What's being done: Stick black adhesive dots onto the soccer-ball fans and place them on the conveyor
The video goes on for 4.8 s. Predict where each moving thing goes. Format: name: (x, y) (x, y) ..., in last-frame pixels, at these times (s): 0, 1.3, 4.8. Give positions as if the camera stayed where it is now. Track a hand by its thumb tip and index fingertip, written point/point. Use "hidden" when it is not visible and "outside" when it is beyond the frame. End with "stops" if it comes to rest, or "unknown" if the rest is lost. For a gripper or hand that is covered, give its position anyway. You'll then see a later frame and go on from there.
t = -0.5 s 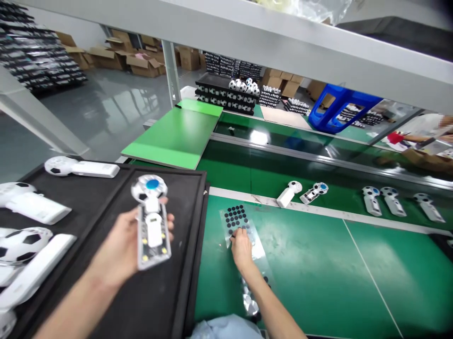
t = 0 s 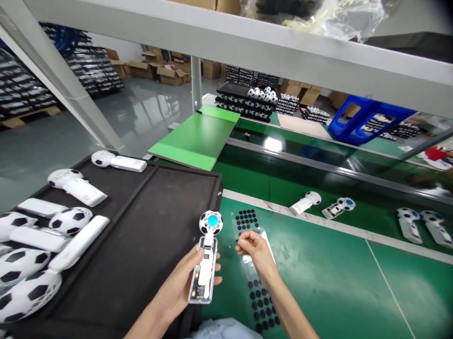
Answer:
white soccer-ball fan: (205, 258) (214, 254) (290, 193)
white soccer-ball fan: (76, 186) (76, 186) (223, 244)
black adhesive dot: (236, 242) (210, 265) (290, 194)
left hand: (207, 248)/(212, 245) (216, 271)/(213, 232) (228, 253)/(223, 236)
right hand: (239, 238)/(239, 241) (222, 263)/(217, 268) (245, 239)/(245, 243)

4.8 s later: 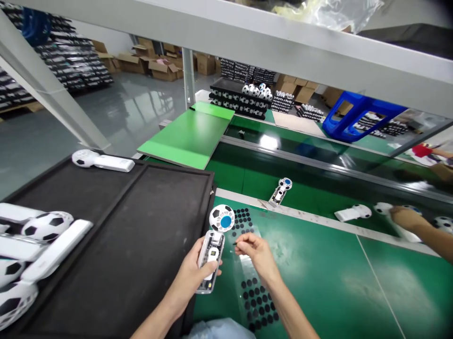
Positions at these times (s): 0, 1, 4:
white soccer-ball fan: (214, 248) (206, 255) (283, 194)
white soccer-ball fan: (101, 161) (101, 161) (215, 251)
black adhesive dot: (234, 244) (199, 266) (283, 195)
left hand: (218, 257)/(214, 239) (214, 262)/(212, 235) (221, 257)/(223, 242)
right hand: (237, 241)/(237, 245) (217, 255)/(211, 262) (233, 240)/(235, 243)

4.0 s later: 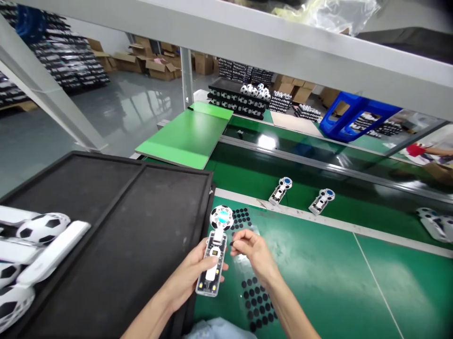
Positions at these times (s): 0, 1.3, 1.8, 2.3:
white soccer-ball fan: (215, 250) (219, 248) (212, 241) (211, 233)
black adhesive dot: (231, 244) (213, 259) (208, 243) hidden
left hand: (221, 257)/(223, 242) (218, 268)/(216, 230) (213, 243)/(213, 225) (209, 233)/(213, 229)
right hand: (233, 239)/(235, 242) (223, 255)/(217, 264) (227, 262)/(211, 243) (216, 261)/(228, 236)

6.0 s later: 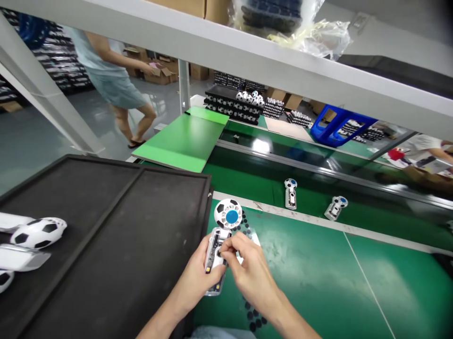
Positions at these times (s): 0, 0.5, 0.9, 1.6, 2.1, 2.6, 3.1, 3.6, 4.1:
white soccer-ball fan: (221, 245) (220, 246) (222, 246) (222, 246) (219, 246) (216, 241) (215, 235) (218, 232) (225, 227)
black adhesive dot: (219, 253) (219, 254) (219, 255) (220, 255) (218, 255) (216, 244) (220, 237) (223, 232) (226, 228)
left hand: (221, 264)/(223, 234) (223, 264)/(224, 234) (223, 263)/(222, 231) (225, 264)/(224, 235) (223, 258)/(222, 232) (218, 245)/(216, 228) (216, 237)/(217, 234) (216, 240)/(215, 228) (215, 230)/(221, 218)
right hand: (227, 252)/(222, 259) (227, 252)/(222, 260) (227, 251)/(225, 260) (228, 253)/(224, 261) (227, 251)/(217, 258) (234, 261)/(214, 246) (211, 281)/(228, 244) (218, 272)/(225, 243) (227, 259)/(224, 232)

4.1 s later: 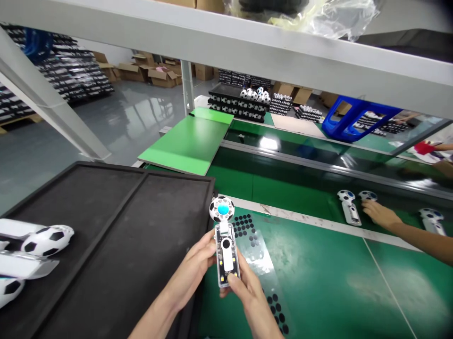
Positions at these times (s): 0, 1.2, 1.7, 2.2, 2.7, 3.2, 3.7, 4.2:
white soccer-ball fan: (226, 242) (288, 187) stops
white soccer-ball fan: (32, 236) hidden hidden (216, 278) (217, 270) (215, 268) (213, 266) (207, 266)
black adhesive dot: (226, 244) (288, 188) stops
black adhesive dot: hidden hidden (253, 238) (247, 253) (215, 284) (212, 280) (210, 276) hidden
right hand: (230, 274)/(229, 241) (266, 214)/(266, 217) (254, 245)/(251, 242) (247, 247)/(247, 252) (222, 275)/(217, 285) (222, 272)/(216, 281) (231, 278)/(213, 269) (223, 285)/(210, 264)

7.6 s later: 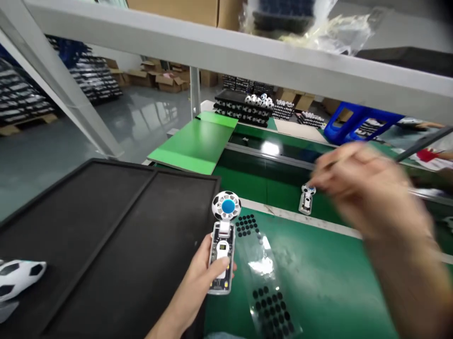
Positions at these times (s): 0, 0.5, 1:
white soccer-ball fan: (224, 243) (233, 242) (234, 243)

